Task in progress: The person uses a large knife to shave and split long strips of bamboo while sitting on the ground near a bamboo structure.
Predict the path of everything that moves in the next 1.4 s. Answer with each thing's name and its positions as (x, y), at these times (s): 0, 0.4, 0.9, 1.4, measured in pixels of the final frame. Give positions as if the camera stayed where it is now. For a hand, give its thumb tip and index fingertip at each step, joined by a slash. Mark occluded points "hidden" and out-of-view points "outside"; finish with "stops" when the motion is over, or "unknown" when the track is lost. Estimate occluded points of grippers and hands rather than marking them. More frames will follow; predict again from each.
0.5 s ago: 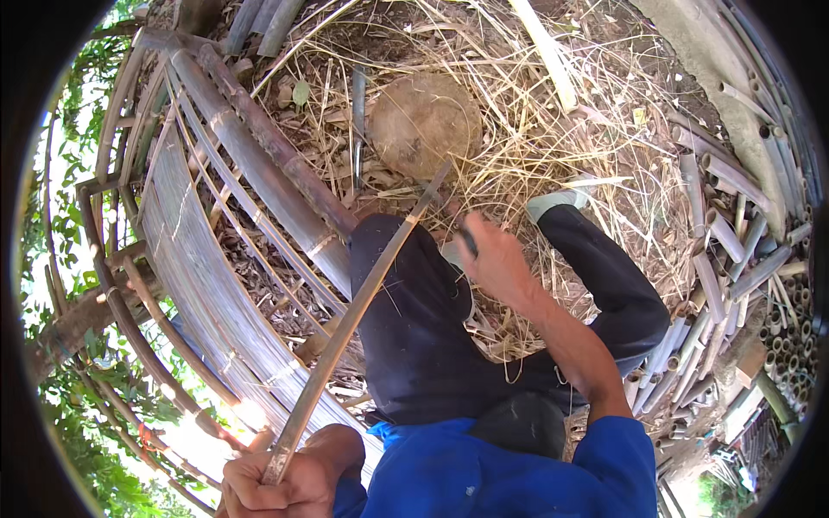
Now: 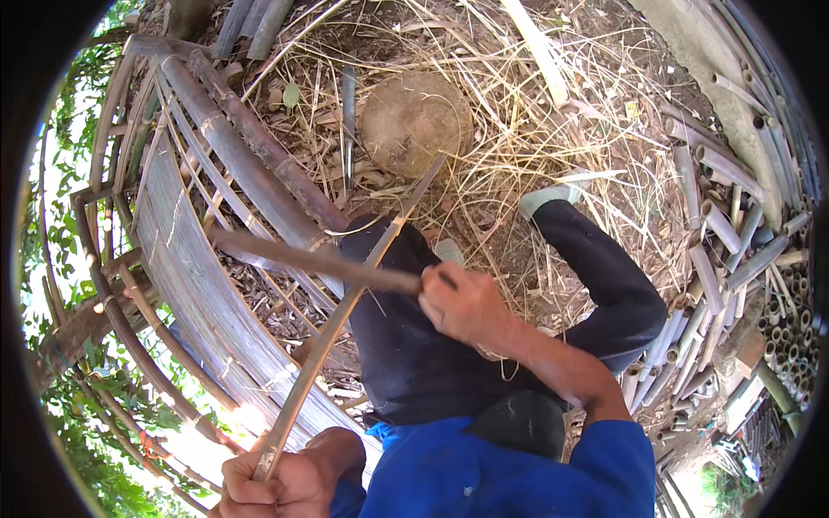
long shaved bamboo strip: (339, 319) (337, 307) (195, 344) (257, 324)
large knife with dark handle: (330, 265) (454, 203) (468, 140) (612, 99)
left hand: outside outside (128, 426)/(148, 417) (311, 341)/(303, 336)
right hand: (428, 276)/(436, 271) (454, 213)/(462, 208) (474, 179)/(475, 177) (552, 113)/(565, 117)

